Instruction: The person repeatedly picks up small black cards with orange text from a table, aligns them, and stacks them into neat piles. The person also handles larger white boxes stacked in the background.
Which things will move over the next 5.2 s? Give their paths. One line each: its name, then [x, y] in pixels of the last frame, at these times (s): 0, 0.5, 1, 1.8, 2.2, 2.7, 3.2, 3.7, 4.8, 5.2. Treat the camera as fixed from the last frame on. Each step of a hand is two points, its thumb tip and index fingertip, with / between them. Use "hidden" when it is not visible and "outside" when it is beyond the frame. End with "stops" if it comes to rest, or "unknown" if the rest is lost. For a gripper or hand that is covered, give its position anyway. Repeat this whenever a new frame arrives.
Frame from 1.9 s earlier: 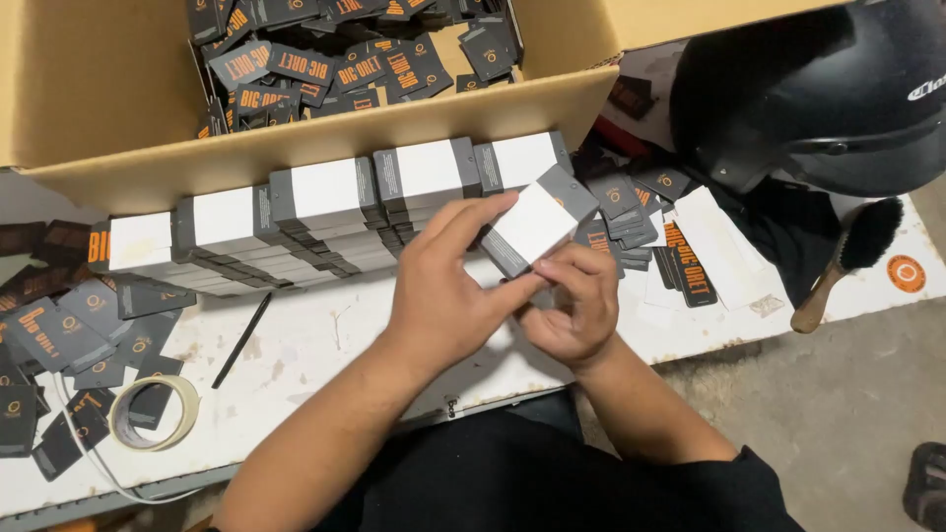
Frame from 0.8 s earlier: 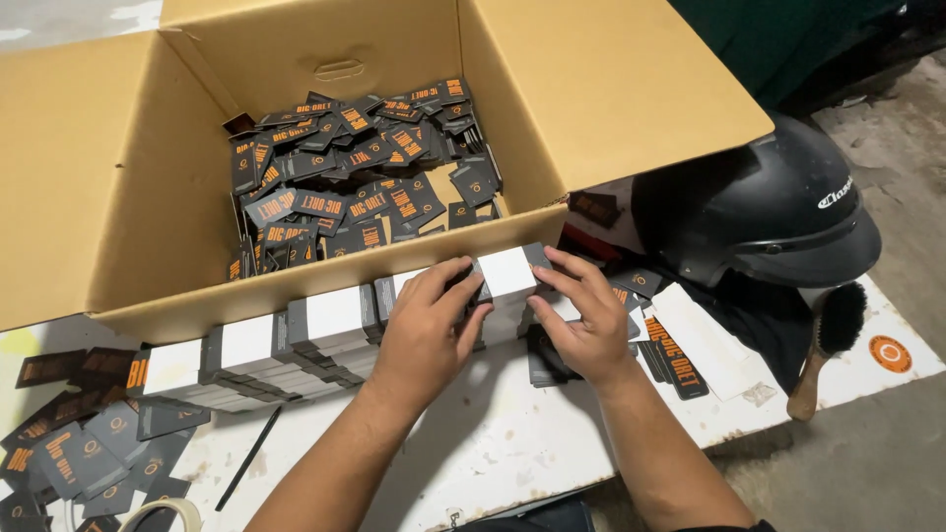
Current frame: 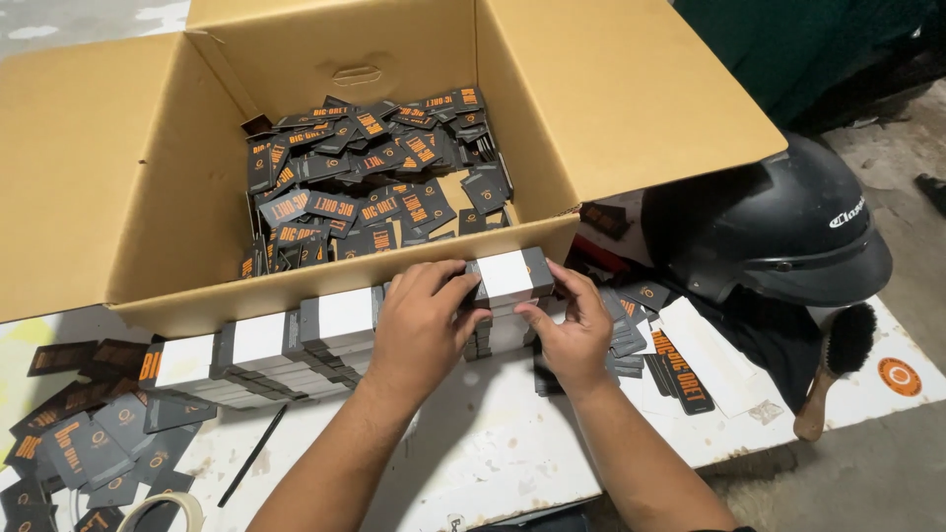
main stack of black cards: [547, 378] [547, 378] [547, 378] [547, 378] [529, 361] [520, 362] [364, 455] [320, 453] [328, 446] [334, 454]
left hand: [483, 309]/[475, 278] [483, 308]/[475, 279] [467, 314]/[453, 289] [463, 451]/[461, 426] [435, 459]/[440, 454] [429, 458]/[433, 451] [435, 452]/[446, 434] [388, 439]/[396, 411] [392, 439]/[392, 431] [405, 448]/[396, 439]
right hand: [517, 303]/[554, 267] [513, 302]/[550, 264] [513, 301]/[549, 268] [596, 361]/[612, 337] [526, 385]/[565, 357] [545, 379]/[567, 354] [464, 454]/[436, 437] [402, 450]/[404, 431] [410, 421]/[413, 410] [407, 428]/[412, 418]

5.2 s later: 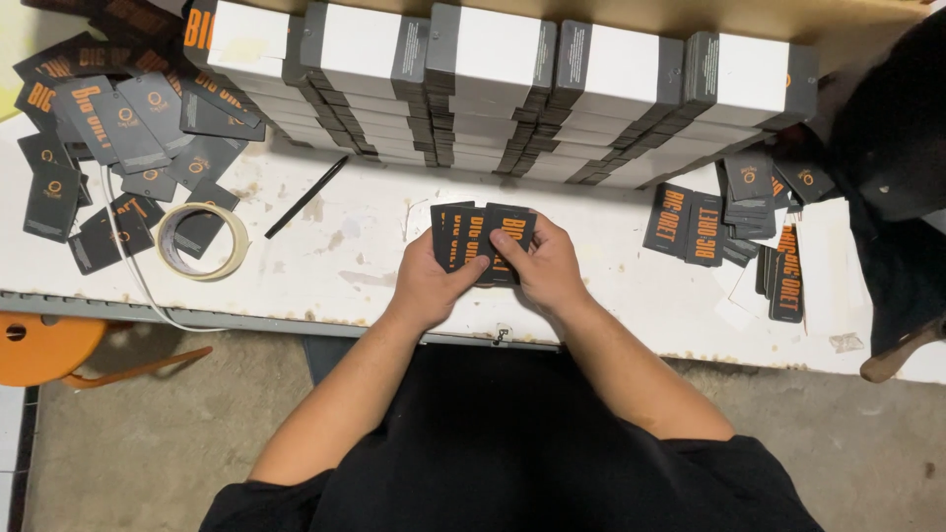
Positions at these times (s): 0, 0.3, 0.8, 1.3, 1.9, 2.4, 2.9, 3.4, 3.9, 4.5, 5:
main stack of black cards: [482, 242] [492, 239] [488, 226] [462, 233] [467, 239] [494, 245] [494, 289] [503, 272] [484, 252] [480, 244] [494, 250]
small stack of black cards: [668, 219] [668, 219] [668, 219] [668, 219] [668, 219] [668, 219] [668, 219] [668, 219] [663, 221] [646, 227] [510, 268]
left hand: [484, 254]/[475, 241] [481, 250]/[476, 239] [461, 238]/[465, 224] [461, 241]/[476, 227] [463, 232]/[482, 226] [500, 248]/[504, 244] [490, 271]/[516, 256] [502, 253]/[514, 247] [473, 248]/[501, 229] [463, 227]/[501, 224] [491, 247]/[508, 218]
right hand: [492, 233]/[495, 225] [519, 219]/[514, 220] [529, 212]/[532, 191] [533, 215]/[532, 214] [519, 219]/[518, 200] [519, 238]/[545, 176] [479, 326]/[470, 223] [484, 325]/[513, 203] [647, 260]/[670, 220] [652, 269]/[678, 196] [522, 308]/[517, 222]

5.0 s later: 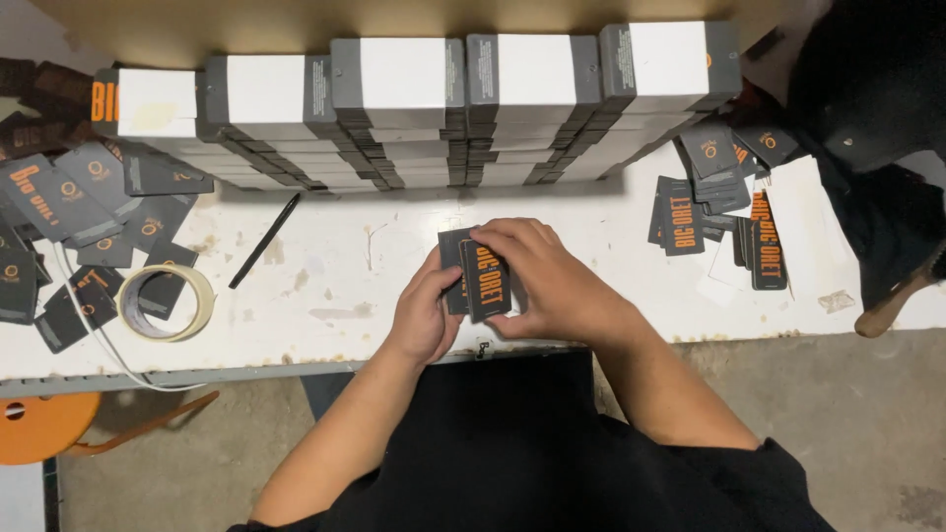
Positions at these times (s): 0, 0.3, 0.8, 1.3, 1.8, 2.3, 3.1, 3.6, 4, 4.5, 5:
main stack of black cards: [458, 269] [454, 279] [435, 269] [429, 274] [419, 272] [441, 281] [454, 279] [456, 277] [443, 269] [450, 287] [421, 275]
small stack of black cards: [488, 278] [485, 275] [504, 264] [500, 249] [474, 316] [462, 281] hidden hidden hidden hidden hidden
few black cards with orange text: [680, 216] [680, 216] [680, 216] [680, 216] [680, 216] [680, 216] [680, 216] [626, 228] [554, 275] [497, 250] [493, 270]
left hand: [456, 266]/[470, 233] [461, 274]/[466, 251] [453, 264]/[441, 255] [436, 256]/[444, 258] [425, 260]/[432, 249] [456, 289]/[457, 265] [455, 297]/[446, 216] [456, 295]/[456, 219] [468, 280]/[431, 219] [484, 305]/[455, 235] [456, 287]/[414, 230]
right hand: [493, 326]/[474, 240] [477, 323]/[465, 239] [498, 320]/[496, 213] [486, 289]/[507, 204] [478, 356]/[452, 274] [455, 339]/[462, 238] [636, 227]/[658, 215] [616, 255]/[648, 210] [560, 287]/[562, 231] [504, 252]/[504, 222] [503, 267]/[504, 225]

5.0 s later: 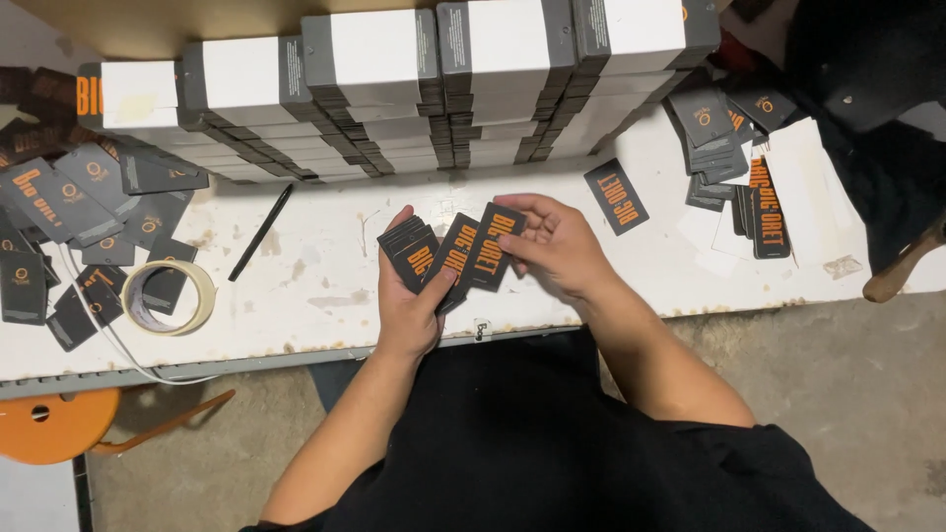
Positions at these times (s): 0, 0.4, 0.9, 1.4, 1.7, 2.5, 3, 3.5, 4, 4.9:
main stack of black cards: [415, 257] [429, 268] [427, 264] [432, 270] [419, 269] [446, 279] [447, 275] [468, 284] [483, 284] [472, 288]
single black card with orange text: [616, 197] [616, 197] [616, 197] [616, 197] [616, 196] [481, 276] [457, 266] hidden hidden hidden
left hand: [450, 268]/[406, 213] [411, 250]/[417, 211] [444, 285]/[409, 214] [443, 303]/[419, 217] [425, 275]/[412, 211] [457, 286]/[455, 223] [450, 278]/[444, 221] [497, 286]/[436, 211] [475, 283]/[464, 229] [481, 284]/[466, 228]
right hand: [496, 245]/[496, 204] [487, 237]/[489, 225] [467, 262]/[475, 205] [485, 245]/[505, 204] [601, 222]/[641, 185] [481, 279]/[489, 188] [461, 269]/[481, 203] [460, 357]/[474, 218] [467, 339]/[488, 216] [469, 349]/[482, 223]

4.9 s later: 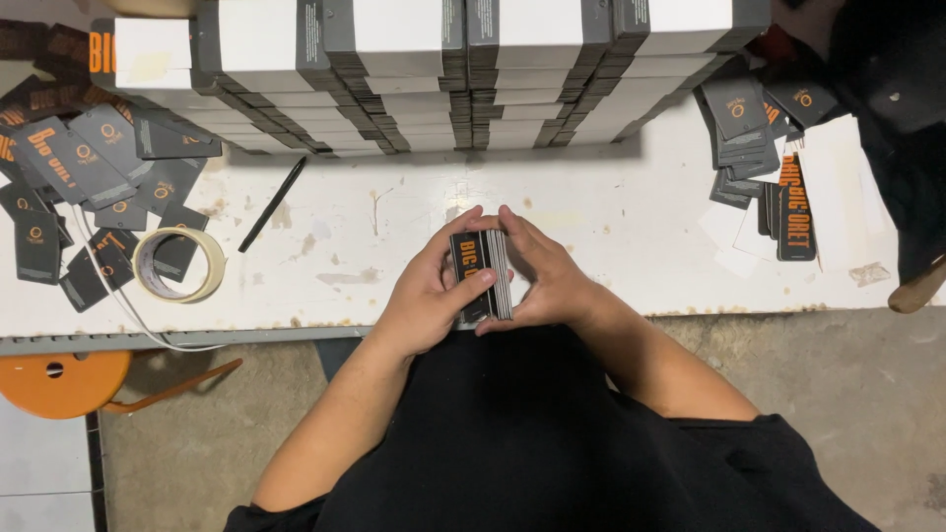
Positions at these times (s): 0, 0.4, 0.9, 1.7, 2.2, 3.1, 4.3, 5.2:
left hand: [491, 270]/[479, 211] [489, 274]/[484, 211] [494, 280]/[474, 208] [498, 283]/[473, 211] [498, 287]/[475, 208] [503, 276]/[460, 212] [512, 300]/[498, 249] [513, 259]/[501, 232]
right hand: [475, 334]/[496, 206] [474, 335]/[495, 209] [474, 333]/[495, 208] [475, 336]/[496, 209] [479, 337]/[499, 208] [467, 331]/[480, 222] [471, 333]/[526, 205] [465, 331]/[514, 216]

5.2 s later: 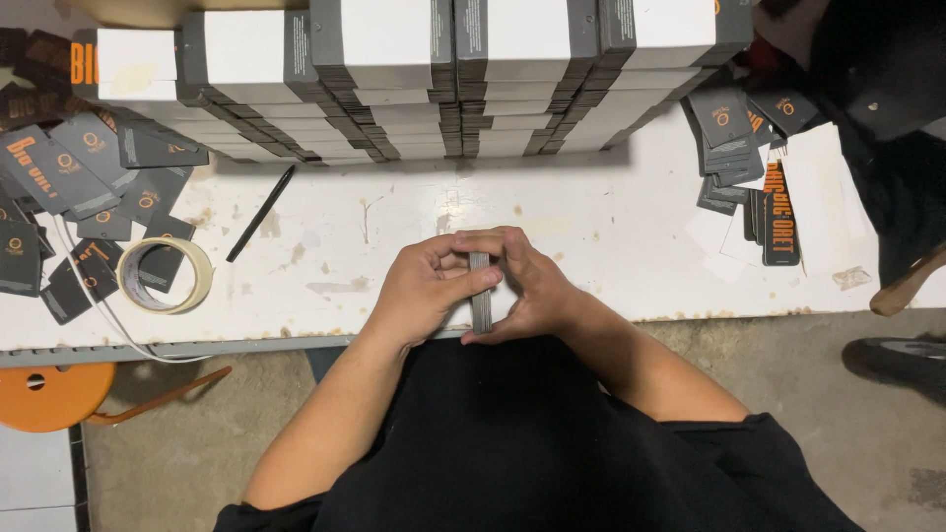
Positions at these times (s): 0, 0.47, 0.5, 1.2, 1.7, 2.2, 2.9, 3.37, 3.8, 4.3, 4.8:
main stack of black cards: [480, 290] [486, 280] [486, 280] [487, 275] [460, 255] [465, 257] [470, 259] [469, 256] [471, 256] [476, 269] [451, 258]
loose bunch of black cards: [720, 118] [720, 118] [720, 118] [720, 118] [720, 118] [724, 117] [747, 113] [735, 140] [640, 235] [516, 267] [483, 261]
left hand: [505, 270]/[493, 243] [505, 302]/[490, 236] [504, 301]/[489, 236] [503, 283]/[492, 249] [476, 266]/[474, 228] [480, 273]/[478, 231] [487, 275]/[484, 231] [483, 268]/[481, 227] [484, 267]/[482, 228] [490, 284]/[487, 242] [465, 264]/[464, 235]
right hand: [458, 341]/[505, 228] [462, 321]/[516, 216] [462, 320]/[515, 215] [461, 320]/[515, 207] [592, 190]/[606, 167] [700, 151]/[731, 127] [753, 141]/[759, 134] [741, 160]/[795, 123] [656, 234]/[655, 199] [513, 243]/[488, 232] [473, 253]/[476, 187]

